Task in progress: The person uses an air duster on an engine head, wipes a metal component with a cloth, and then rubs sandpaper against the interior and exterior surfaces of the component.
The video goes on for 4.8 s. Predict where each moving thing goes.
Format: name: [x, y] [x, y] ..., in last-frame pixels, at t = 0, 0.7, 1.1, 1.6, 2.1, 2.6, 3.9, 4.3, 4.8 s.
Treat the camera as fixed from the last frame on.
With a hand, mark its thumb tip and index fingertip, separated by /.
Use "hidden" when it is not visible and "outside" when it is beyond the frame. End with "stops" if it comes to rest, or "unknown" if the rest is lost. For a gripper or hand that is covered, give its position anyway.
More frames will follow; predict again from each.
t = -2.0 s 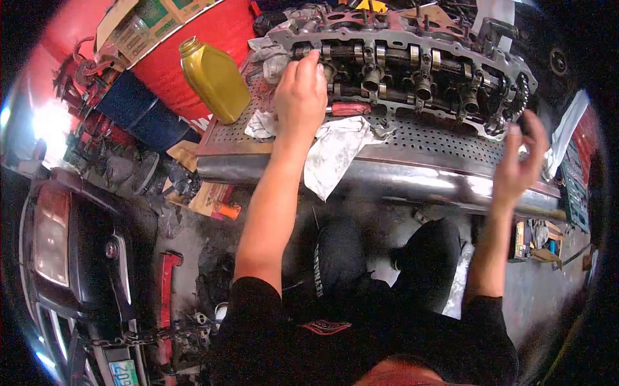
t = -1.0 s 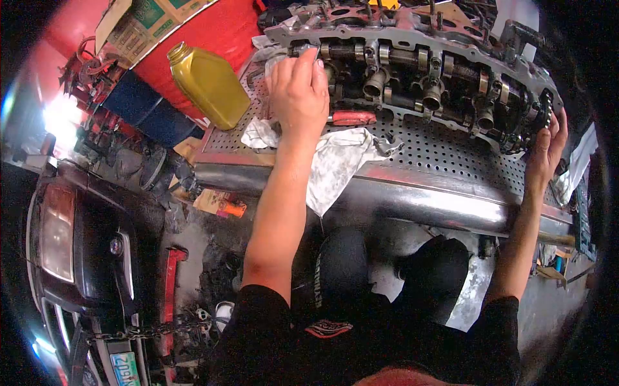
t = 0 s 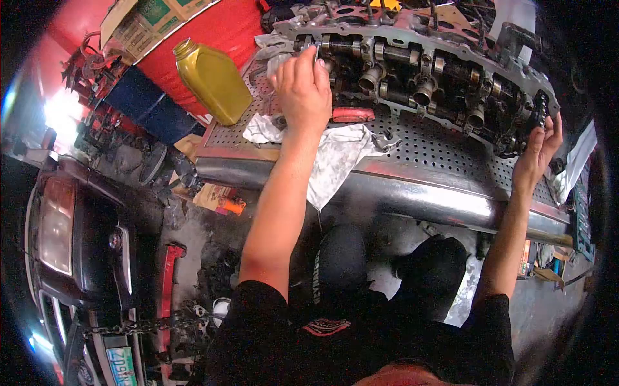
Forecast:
long-nozzle metal air duster: hidden [319, 221] [319, 221] [319, 221] [319, 221] [319, 221] [319, 221] [313, 228] [305, 238]
camshaft with sprocket: [418, 58] [427, 60] [443, 66] [441, 67] [436, 65] [430, 62] [416, 50] stops
left hand: [321, 63]/[314, 52] [301, 52]/[302, 44] [320, 49]/[318, 30] [318, 48]/[317, 28] [315, 45]/[315, 30] [314, 45]/[318, 27] [255, 139]/[230, 123] [271, 221]/[253, 208] [314, 271]/[311, 262]
right hand: [541, 126]/[554, 113] [542, 118]/[548, 108] [537, 116]/[549, 109] [529, 127]/[548, 112] [528, 130]/[549, 109] [535, 120]/[548, 104] [540, 119]/[542, 105] [540, 115]/[538, 103] [533, 113]/[536, 96]

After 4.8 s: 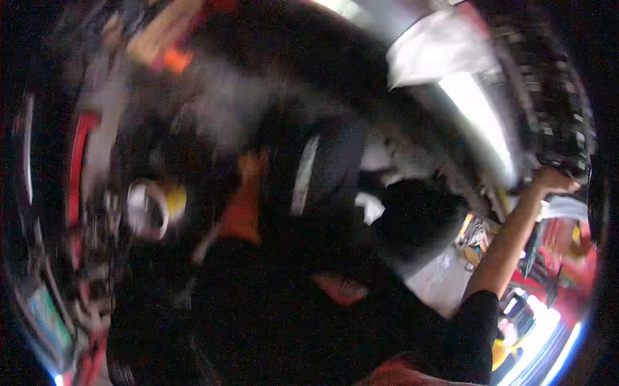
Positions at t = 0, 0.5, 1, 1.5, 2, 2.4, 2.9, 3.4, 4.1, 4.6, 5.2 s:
long-nozzle metal air duster: [271, 112] [259, 123] [229, 135] [259, 119] outside outside outside outside outside outside outside
left hand: [262, 156]/[262, 144] [255, 142]/[242, 127] [195, 190]/[197, 158] [144, 277]/[131, 197] outside outside outside outside [428, 0]/outside outside outside
right hand: [573, 164]/[577, 157] [572, 178]/[578, 172] [571, 177]/[579, 173] [568, 173]/[581, 175] [567, 170]/[580, 174] [568, 169]/[581, 173] [567, 172]/[579, 174] [577, 169]/[575, 166] [574, 175]/[575, 167] [577, 179]/[577, 169] [569, 172]/[575, 167]

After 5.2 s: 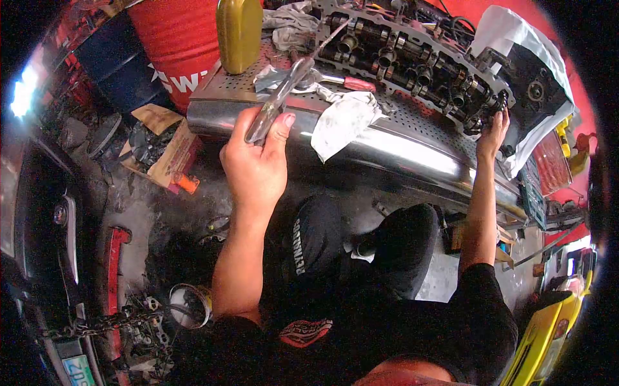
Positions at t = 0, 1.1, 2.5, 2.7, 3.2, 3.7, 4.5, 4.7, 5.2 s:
long-nozzle metal air duster: [295, 75] [277, 86] [275, 212] [278, 209] stops
stained white cloth: [344, 119] [344, 119] [344, 119] [344, 119] [344, 119] [338, 94] [340, 130] [330, 120] [350, 115]
camshaft with sprocket: [421, 50] [415, 63] [418, 51] stops
left hand: [287, 118]/[274, 115] [256, 151]/[251, 140] [274, 239]/[272, 228] [268, 245]/[268, 236] [326, 148]/[326, 123] [338, 85]/[339, 92] [333, 136]/[324, 124] [336, 137]/[329, 128] [335, 129]/[323, 127]
right hand: [496, 116]/[501, 106] [500, 111]/[506, 103] [500, 104]/[501, 109] [486, 128]/[489, 130] [423, 141]/[430, 120] [369, 107]/[336, 108] [391, 113]/[311, 112] [395, 183]/[330, 146] [397, 168]/[361, 143]

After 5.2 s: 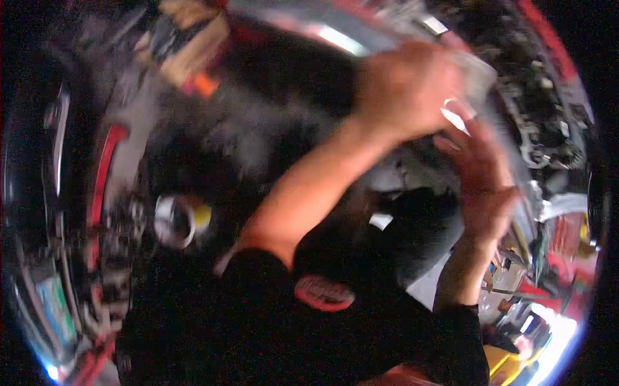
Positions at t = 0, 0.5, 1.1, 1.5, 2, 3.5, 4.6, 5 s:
stained white cloth: [469, 77] [432, 38] [382, 1] outside stops
silver camshaft bearing cap: hidden hidden hidden [489, 85] [484, 132] [455, 210] [456, 204] [452, 200]
folded dark gray sandpaper: hidden hidden hidden hidden [314, 155] [433, 204] [456, 209] [456, 211]
left hand: [459, 84]/[446, 73] [339, 2]/outside [242, 145]/[232, 143] [256, 145]/[250, 144] [317, 146]/[311, 145] [433, 209]/[435, 201] [448, 212]/[464, 209] [448, 209]/[466, 207]
right hand: [513, 175]/[480, 118] [466, 78]/[480, 70] [478, 81]/[483, 76] [485, 86]/[496, 75] [486, 146]/[494, 123] [467, 211]/[464, 199] [470, 204]/[463, 191] [467, 199]/[459, 186]

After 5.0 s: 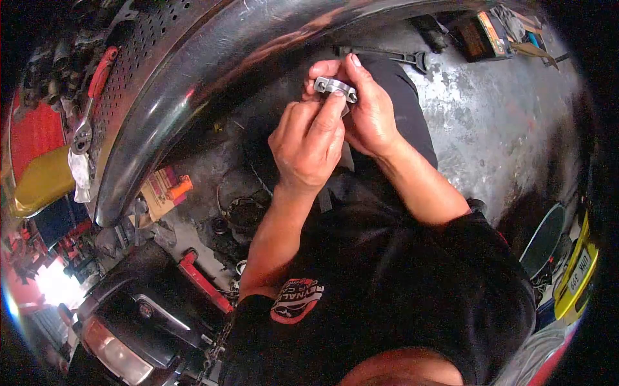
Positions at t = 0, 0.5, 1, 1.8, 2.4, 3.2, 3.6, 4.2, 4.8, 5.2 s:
silver camshaft bearing cap: [336, 89] [331, 88] [328, 91] [334, 87] [327, 91] [329, 88] [331, 90] [328, 90] [325, 90] [323, 73]
folded dark gray sandpaper: [342, 109] [339, 107] [338, 107] [304, 111] [309, 107] [316, 121] [334, 110] [332, 103] [335, 103] [287, 134]
left hand: [336, 114]/[341, 92] [327, 106]/[333, 89] [326, 110]/[330, 91] [314, 111]/[311, 109] [328, 94]/[328, 111] [325, 115]/[314, 101] [334, 113]/[334, 93] [332, 105]/[329, 89] [326, 103]/[325, 89] [296, 126]/[290, 113]
right hand: [355, 55]/[313, 71] [349, 57]/[310, 74] [345, 61]/[308, 78] [350, 58]/[315, 69] [346, 66]/[310, 76] [346, 57]/[308, 71] [345, 60]/[309, 76] [341, 62]/[306, 78] [340, 61]/[305, 76] [346, 52]/[309, 60]

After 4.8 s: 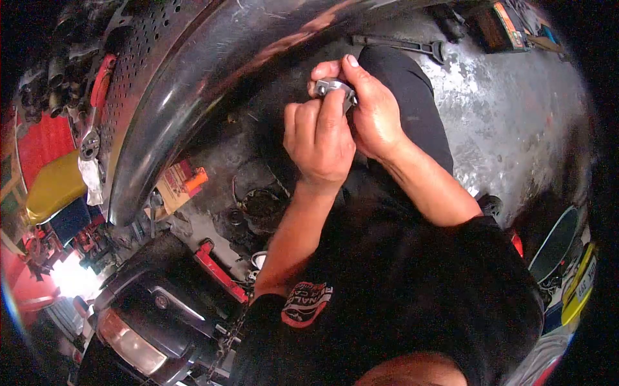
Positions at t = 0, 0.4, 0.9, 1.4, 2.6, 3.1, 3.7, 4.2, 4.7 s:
silver camshaft bearing cap: [336, 89] [333, 71] [337, 83] [334, 90] [348, 91] [336, 91] [335, 87] [351, 84] [344, 90]
folded dark gray sandpaper: [346, 104] [296, 138] [341, 104] [342, 106] [340, 124] hidden hidden [314, 133] [346, 105]
left hand: [337, 104]/[335, 89] [306, 130]/[299, 116] [338, 110]/[337, 91] [336, 105]/[337, 84] [337, 131]/[331, 116] [340, 107]/[339, 90] [339, 106]/[336, 90] [318, 131]/[314, 115] [347, 110]/[345, 92]
right hand: [352, 57]/[314, 74] [358, 48]/[317, 57] [352, 61]/[318, 67] [349, 70]/[317, 75] [358, 63]/[321, 76] [349, 70]/[318, 77] [346, 67]/[317, 73] [357, 57]/[323, 68] [352, 65]/[319, 79]

